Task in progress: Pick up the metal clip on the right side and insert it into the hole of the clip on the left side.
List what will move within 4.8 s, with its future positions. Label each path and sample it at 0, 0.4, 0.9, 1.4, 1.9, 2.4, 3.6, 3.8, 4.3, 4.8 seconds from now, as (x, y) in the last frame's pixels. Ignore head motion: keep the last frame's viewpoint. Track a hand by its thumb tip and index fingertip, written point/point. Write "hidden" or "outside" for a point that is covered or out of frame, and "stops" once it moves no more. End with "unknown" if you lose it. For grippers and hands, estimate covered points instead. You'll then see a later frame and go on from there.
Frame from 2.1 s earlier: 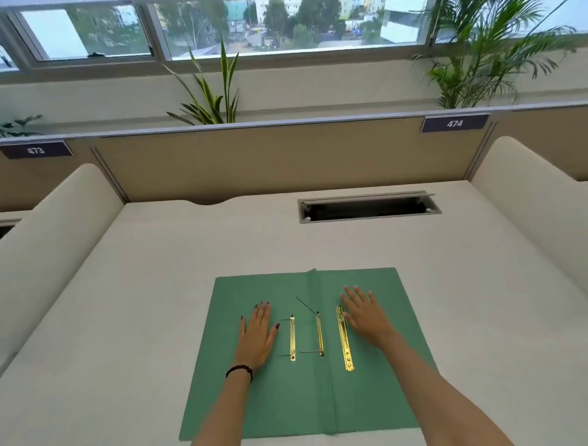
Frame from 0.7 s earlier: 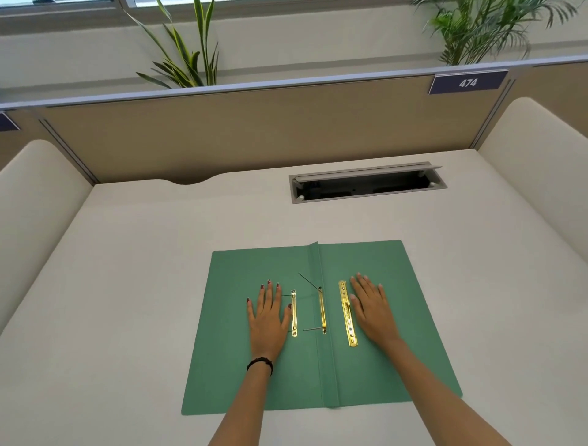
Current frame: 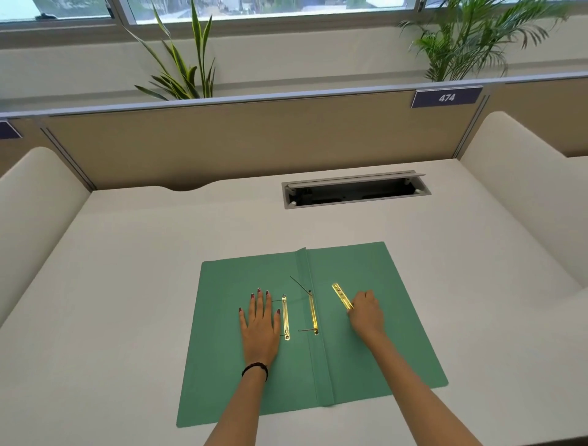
gold metal clip bar: (350, 307) (351, 310) (340, 304) (303, 302) (300, 298) (304, 303) (303, 307) (303, 306) (305, 311) (311, 318)
left hand: (275, 310)/(263, 289) (277, 320)/(276, 301) (289, 302)/(295, 292) (293, 296)/(302, 290) (296, 293)/(304, 294) (297, 327)/(306, 322) (308, 330)/(313, 334) (309, 331)/(314, 335) (303, 336)/(310, 328) (296, 312)/(296, 318)
right hand: (351, 308)/(357, 301) (360, 315)/(358, 308) (341, 300)/(341, 302) (303, 294)/(301, 298) (299, 291)/(299, 295) (302, 296)/(302, 299) (299, 300)/(299, 303) (299, 300)/(299, 303) (302, 304)/(303, 306) (309, 310)/(311, 312)

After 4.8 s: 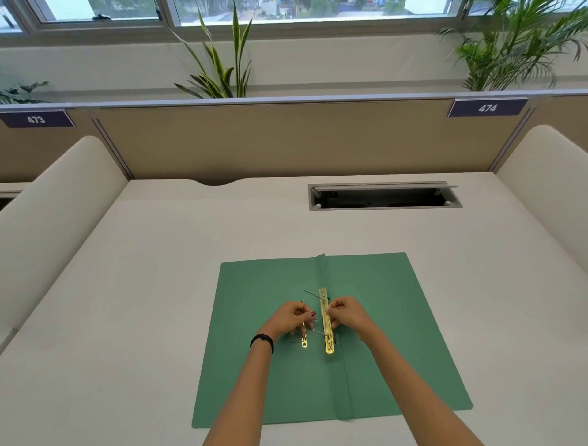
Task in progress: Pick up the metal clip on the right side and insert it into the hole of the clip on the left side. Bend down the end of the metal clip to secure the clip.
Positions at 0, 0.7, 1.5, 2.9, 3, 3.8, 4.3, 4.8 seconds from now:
left hand: (314, 313)/(314, 319) (332, 312)/(318, 320) (338, 314)/(316, 314) stops
right hand: (327, 312)/(329, 315) (327, 302)/(321, 300) (334, 296)/(337, 300) (339, 284)/(336, 287) (337, 281)/(334, 285) (345, 285)/(336, 292) (330, 289)/(328, 294) (336, 287)/(334, 292)

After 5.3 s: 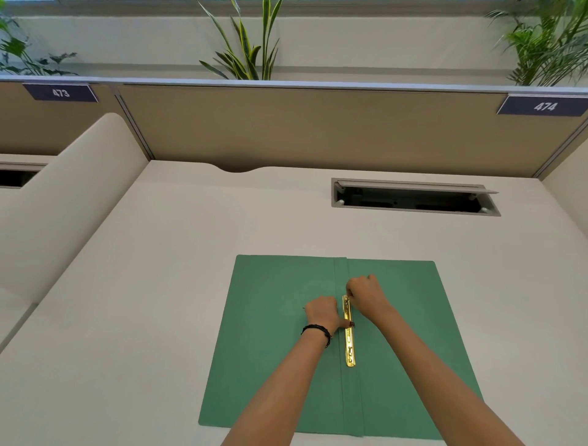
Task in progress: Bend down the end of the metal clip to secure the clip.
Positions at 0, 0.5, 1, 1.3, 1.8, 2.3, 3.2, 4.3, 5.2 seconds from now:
gold metal clip bar: (348, 331) (348, 331) (348, 331) (349, 331) (352, 336) (357, 342) (360, 349) (359, 354) (367, 364)
left hand: (356, 320)/(334, 319) (356, 320)/(335, 316) (356, 320)/(334, 318) (356, 319)/(335, 319) (356, 321)/(334, 320) (354, 321)/(333, 323) (356, 334)/(334, 323) (356, 348)/(333, 321) (294, 309)/(297, 304)
right hand: (357, 289)/(351, 294) (357, 289)/(354, 294) (356, 290)/(353, 295) (348, 291)/(345, 290) (375, 307)/(348, 290) (372, 322)/(353, 309) (365, 362)/(358, 355) (364, 357)/(359, 357) (358, 356)/(363, 369)

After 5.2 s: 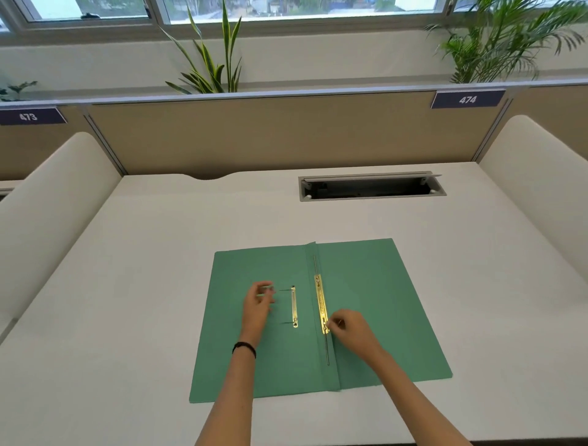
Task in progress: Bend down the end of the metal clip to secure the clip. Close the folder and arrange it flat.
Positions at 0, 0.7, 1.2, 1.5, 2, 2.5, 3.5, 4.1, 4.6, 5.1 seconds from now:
green paper folder: (320, 315) (319, 315) (307, 316) (313, 312) (341, 312) (367, 315) (330, 300) (329, 302) (332, 296) (326, 277)
left hand: (270, 290)/(272, 286) (194, 330)/(198, 328) (173, 301)/(184, 295) (208, 266)/(219, 261) (296, 253)/(311, 244) (320, 276)/(330, 269) (286, 312)/(279, 298) (278, 330)/(275, 335) (298, 348)/(296, 320) (282, 323)/(282, 297)
right hand: (329, 323)/(335, 333) (329, 332)/(323, 316) (318, 317)/(310, 314) (320, 290)/(311, 290) (347, 260)/(333, 263) (380, 268)/(368, 259) (386, 317)/(379, 298) (387, 318)/(382, 306) (391, 319)/(388, 300) (377, 299)/(366, 312)

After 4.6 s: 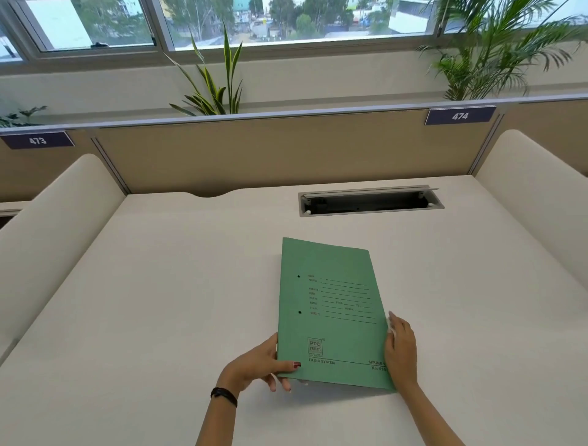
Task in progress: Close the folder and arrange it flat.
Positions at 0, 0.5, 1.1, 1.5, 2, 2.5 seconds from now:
green paper folder: (334, 311) (327, 292) (275, 276) (265, 249) (261, 229) (259, 218)
left hand: (300, 365)/(297, 336) (284, 339)/(283, 313) (236, 340)/(234, 331) (242, 303)/(232, 288) (249, 270)/(231, 264) (253, 264)/(233, 248)
right hand: (394, 334)/(391, 314) (379, 314)/(368, 327) (333, 318)/(328, 307) (316, 299)/(314, 279) (299, 286)/(298, 266) (292, 270)/(293, 251)

